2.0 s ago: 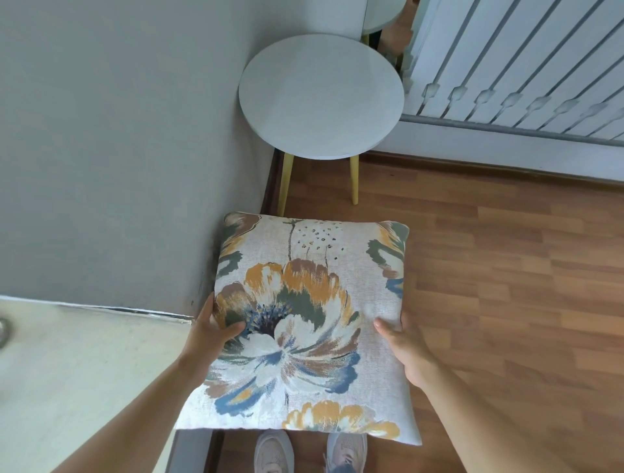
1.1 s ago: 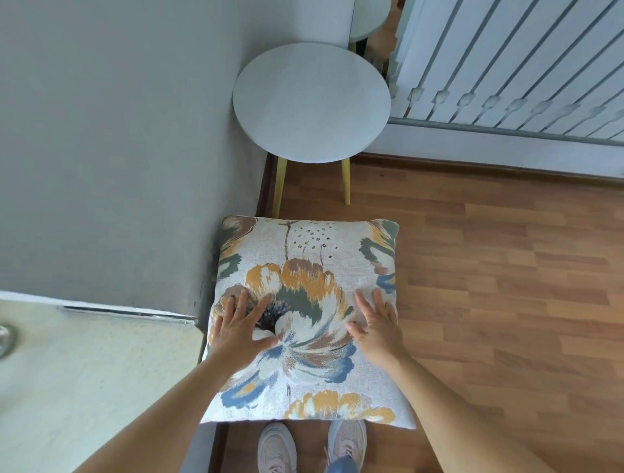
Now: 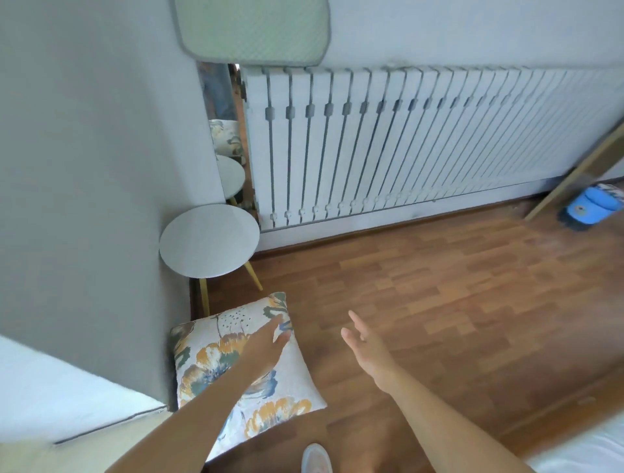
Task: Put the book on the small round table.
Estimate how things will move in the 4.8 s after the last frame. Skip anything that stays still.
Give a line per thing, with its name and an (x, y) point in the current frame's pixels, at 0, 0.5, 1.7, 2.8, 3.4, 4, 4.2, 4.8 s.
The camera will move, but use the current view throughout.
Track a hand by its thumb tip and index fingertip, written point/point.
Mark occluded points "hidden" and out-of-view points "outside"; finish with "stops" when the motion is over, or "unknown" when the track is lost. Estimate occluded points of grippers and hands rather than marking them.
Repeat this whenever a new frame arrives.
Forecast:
left hand: (288, 327)/(281, 313) (381, 289)/(372, 276) outside outside outside outside outside outside
right hand: (343, 327)/(349, 309) (431, 307)/(435, 291) outside outside outside outside outside outside

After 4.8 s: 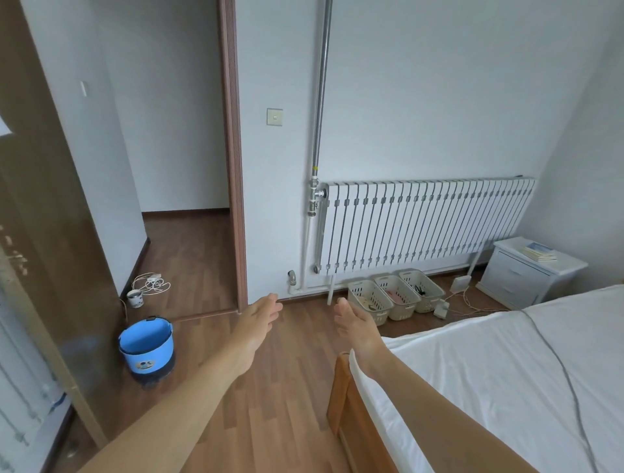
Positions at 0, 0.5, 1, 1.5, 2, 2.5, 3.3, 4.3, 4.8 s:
left hand: (272, 295)/(279, 295) (307, 239)/(310, 244) (325, 220)/(329, 226) (328, 196)/(333, 202) (348, 195)/(353, 202) (391, 189)/(395, 196) (447, 186)/(451, 193) (510, 190)/(513, 197) (535, 198)/(537, 205)
right hand: (339, 300)/(330, 303) (350, 246)/(344, 254) (358, 230)/(354, 236) (350, 199)/(351, 208) (368, 205)/(362, 203) (410, 198)/(407, 202) (462, 194)/(466, 201) (530, 196)/(526, 197) (554, 204)/(555, 210)

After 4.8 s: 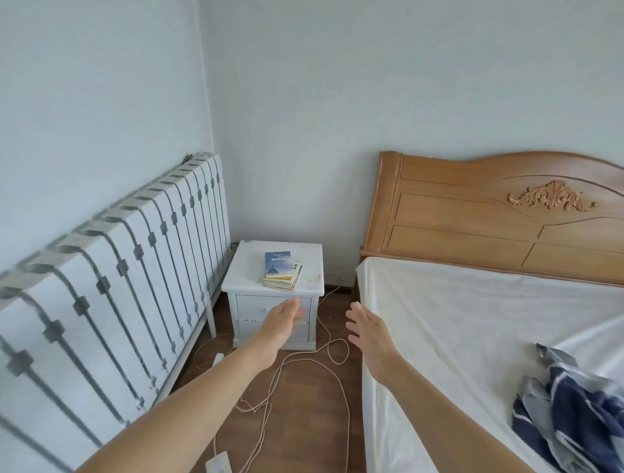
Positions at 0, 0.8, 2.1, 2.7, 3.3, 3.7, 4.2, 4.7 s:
stack of books with blue cover: (281, 269) (281, 269) (281, 267) (287, 274) (292, 263) (290, 262) (291, 262) (288, 254)
left hand: (296, 296)/(302, 301) (292, 225)/(296, 231) (278, 266)/(273, 265) (283, 269)/(271, 273) (288, 260)/(282, 258) (285, 260)/(281, 252) (287, 259)/(280, 254) (282, 243)/(278, 245)
right hand: (352, 305)/(349, 305) (326, 228)/(324, 234) (297, 268)/(297, 269) (297, 269)/(297, 274) (293, 259)/(296, 260) (295, 262)/(297, 253) (294, 261)/(296, 254) (290, 242)/(291, 244)

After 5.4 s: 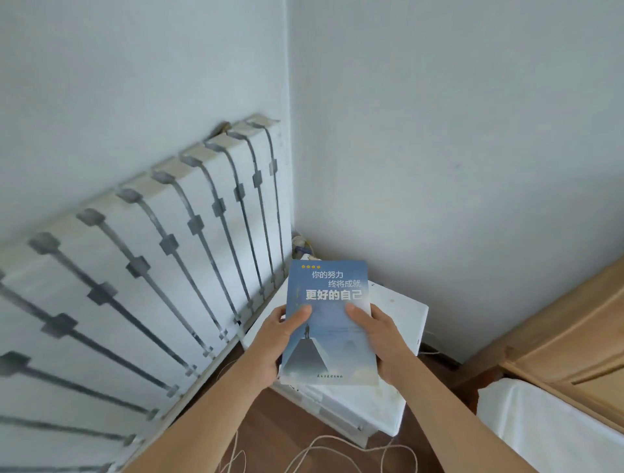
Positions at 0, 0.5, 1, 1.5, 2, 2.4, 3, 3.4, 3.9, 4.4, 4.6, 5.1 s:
stack of books with blue cover: (329, 321) (252, 356) outside hidden hidden hidden hidden hidden hidden hidden hidden hidden
left hand: (313, 307)/(305, 307) (214, 357)/(214, 341) outside unknown
right hand: (345, 309)/(342, 305) (279, 331)/(269, 331) outside/(64, 456) unknown

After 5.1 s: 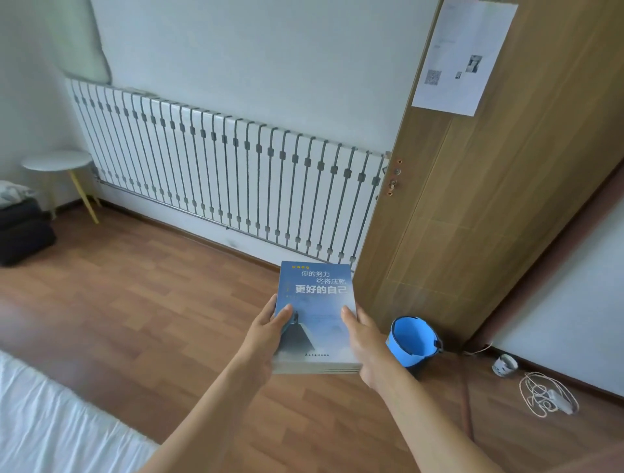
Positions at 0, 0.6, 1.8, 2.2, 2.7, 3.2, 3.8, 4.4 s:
stack of books with blue cover: (316, 315) (277, 253) (158, 173) (127, 163) (71, 149) (36, 139) (20, 120) (10, 118)
left hand: (293, 306)/(298, 289) (260, 247)/(264, 237) (143, 168)/(145, 161) (111, 159)/(112, 152) (53, 144)/(55, 137) (18, 134)/(19, 127) (3, 115)/(5, 110) outside
right hand: (344, 305)/(340, 300) (297, 247)/(292, 249) (173, 170)/(169, 174) (140, 160)/(134, 162) (85, 146)/(80, 149) (51, 137)/(47, 139) (33, 118)/(28, 119) (23, 117)/(19, 118)

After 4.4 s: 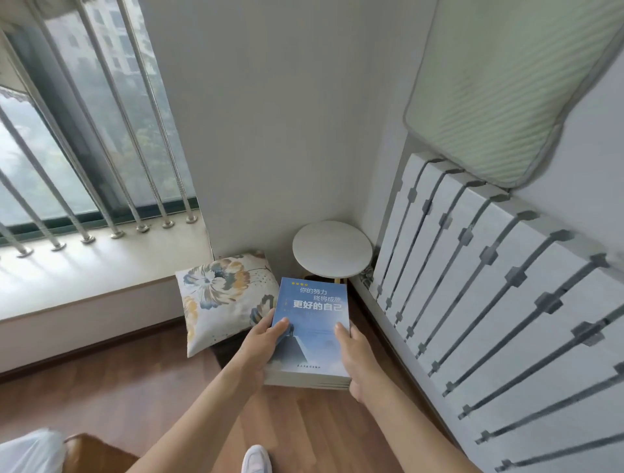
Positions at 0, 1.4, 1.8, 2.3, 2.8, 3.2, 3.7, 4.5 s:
stack of books with blue cover: (310, 330) (311, 211) (323, 217) (327, 235) (329, 238) (330, 239) (330, 240) (330, 234)
left hand: (288, 318)/(295, 308) (303, 201)/(307, 199) (314, 211)/(315, 217) (317, 230)/(318, 234) (320, 231)/(322, 233) (320, 230)/(323, 233) (319, 231)/(322, 235) (320, 223)/(317, 222)
right hand: (336, 325)/(327, 321) (322, 211)/(321, 213) (333, 216)/(332, 220) (333, 236)/(333, 239) (332, 241)/(332, 242) (332, 242)/(332, 244) (332, 242)/(330, 246) (338, 238)/(342, 248)

